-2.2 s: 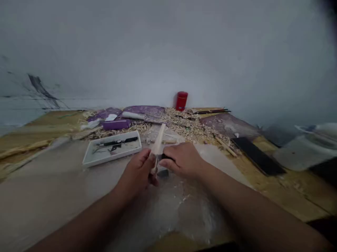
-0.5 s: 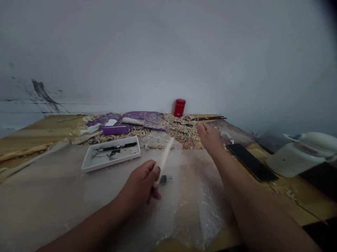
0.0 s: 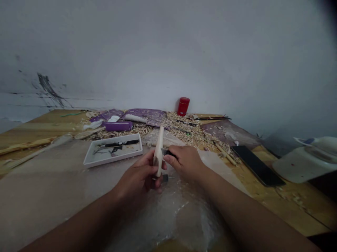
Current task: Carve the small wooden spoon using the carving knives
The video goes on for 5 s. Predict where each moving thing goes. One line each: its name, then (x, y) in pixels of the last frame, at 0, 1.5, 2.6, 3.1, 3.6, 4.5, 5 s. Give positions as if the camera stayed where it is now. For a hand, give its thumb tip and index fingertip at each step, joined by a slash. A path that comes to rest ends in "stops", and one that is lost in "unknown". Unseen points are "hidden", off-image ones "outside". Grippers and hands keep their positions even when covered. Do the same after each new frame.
pale tapered wooden spoon blank: (159, 150) (159, 159) (163, 163) (160, 161) (157, 159) (157, 150) (157, 152)
yellow and black utility knife: (170, 153) (175, 148) (195, 128) (175, 147) (179, 141) (160, 164) (165, 155)
left hand: (161, 167)/(164, 158) (161, 174)/(158, 174) (173, 186)/(164, 184) (169, 185)/(163, 185) (166, 172)/(165, 179) (157, 169)/(158, 165) (157, 172)/(158, 167)
right hand: (164, 157)/(171, 157) (168, 151)/(175, 151) (190, 130)/(193, 136) (169, 151)/(176, 151) (175, 144)/(180, 148) (156, 169)/(165, 165) (158, 164)/(167, 162)

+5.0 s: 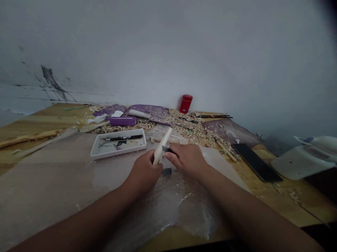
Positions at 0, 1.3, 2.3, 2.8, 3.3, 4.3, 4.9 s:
pale tapered wooden spoon blank: (162, 146) (161, 147) (159, 148) (168, 155) (153, 139) (148, 136) (153, 128)
yellow and black utility knife: (170, 150) (165, 156) (166, 158) (182, 134) (181, 142) (184, 154) (184, 154)
left hand: (162, 165)/(163, 160) (168, 170)/(166, 167) (166, 176)/(170, 177) (168, 187)/(170, 182) (163, 154)/(165, 155) (157, 149)/(155, 153) (159, 141)/(156, 147)
right hand: (163, 157)/(170, 156) (161, 159)/(168, 159) (162, 162)/(169, 162) (181, 136)/(183, 141) (174, 143)/(179, 146) (168, 229)/(165, 218) (157, 213)/(159, 201)

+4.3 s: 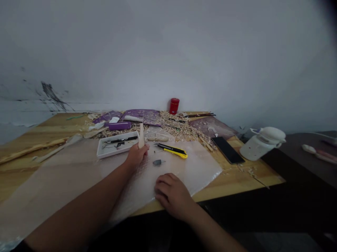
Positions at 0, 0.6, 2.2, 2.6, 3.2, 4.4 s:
pale tapered wooden spoon blank: (141, 137) (144, 131) (146, 140) (145, 140) (143, 139) (144, 142)
yellow and black utility knife: (173, 150) (173, 150) (173, 150) (173, 150) (173, 150) (156, 146)
left hand: (148, 146)/(148, 150) (150, 140)/(148, 145) (150, 149)/(149, 154) (150, 149)/(149, 154) (149, 148)/(148, 149) (150, 153)/(148, 146)
right hand: (157, 197)/(155, 191) (150, 190)/(152, 182) unknown

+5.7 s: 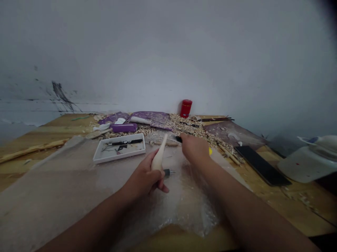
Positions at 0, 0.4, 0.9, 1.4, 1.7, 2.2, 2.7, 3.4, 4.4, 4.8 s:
pale tapered wooden spoon blank: (160, 154) (153, 150) (154, 150) (154, 150) (155, 151) (160, 156) (161, 155) (163, 156) (156, 151) (155, 152)
yellow and black utility knife: (191, 143) (165, 163) (176, 156) (171, 154) (175, 159) (187, 146) (188, 147) (175, 151) (178, 159) (178, 153)
left hand: (161, 171)/(161, 149) (161, 169)/(158, 148) (162, 170)/(161, 148) (164, 165)/(161, 154) (164, 171)/(164, 161) (166, 175)/(167, 171) (167, 177)/(165, 170) (171, 178)/(165, 178) (164, 170)/(163, 164) (163, 171)/(162, 165)
right hand: (182, 144)/(180, 144) (164, 164)/(166, 161) (169, 153)/(169, 152) (170, 155)/(170, 153) (165, 164)/(166, 161) (175, 145)/(176, 146) (178, 145)/(178, 145) (165, 153)/(161, 148) (166, 165)/(167, 161) (167, 152)/(169, 152)

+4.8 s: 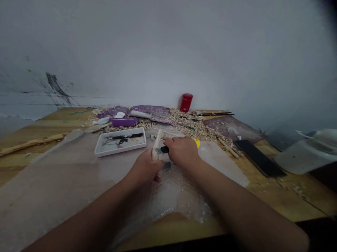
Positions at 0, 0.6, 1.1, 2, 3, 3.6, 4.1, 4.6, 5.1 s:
pale tapered wooden spoon blank: (156, 145) (161, 148) (161, 150) (160, 149) (149, 144) (158, 147) (165, 147) stops
yellow and black utility knife: (180, 146) (195, 139) (185, 144) (177, 141) (192, 149) stops
curled purple sandpaper: (124, 122) (124, 122) (124, 122) (124, 122) (124, 122) (124, 122) (124, 122) (127, 120) (121, 114)
left hand: (165, 163)/(164, 157) (170, 165)/(165, 162) (167, 164)/(164, 162) (169, 164)/(165, 163) (154, 145)/(159, 148) (149, 141)/(149, 145) (119, 128)/(119, 127) (127, 125)/(130, 115) (119, 121)/(120, 117)
right hand: (168, 145)/(170, 145) (185, 136)/(187, 136) (176, 140)/(176, 140) (177, 142)/(178, 141) (162, 158)/(160, 145) (165, 155)/(165, 150) (165, 156)/(166, 154) stops

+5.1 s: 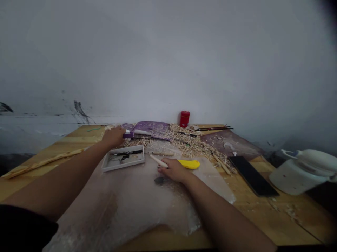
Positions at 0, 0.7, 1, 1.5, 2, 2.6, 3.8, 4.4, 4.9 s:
pale tapered wooden spoon blank: (161, 162) (171, 151) (163, 156) (150, 170) (143, 170) (146, 171) (147, 172) (141, 170) (146, 169)
curled purple sandpaper: (126, 134) (158, 160) (154, 159) (136, 156) (127, 155) (127, 160) (131, 160) (117, 154) (131, 156)
left hand: (125, 139)/(125, 136) (158, 159)/(156, 150) (163, 168)/(159, 156) (140, 151)/(142, 154) (131, 147)/(132, 152) (130, 148)/(130, 157) (137, 150)/(134, 157) (128, 147)/(126, 154) (133, 147)/(136, 151)
right hand: (160, 171)/(161, 169) (163, 158)/(165, 156) (159, 163)/(158, 159) (148, 176)/(149, 170) (137, 180)/(144, 180) (144, 176)/(151, 174) (143, 178)/(146, 176) (142, 180)/(147, 179) (144, 175)/(148, 173)

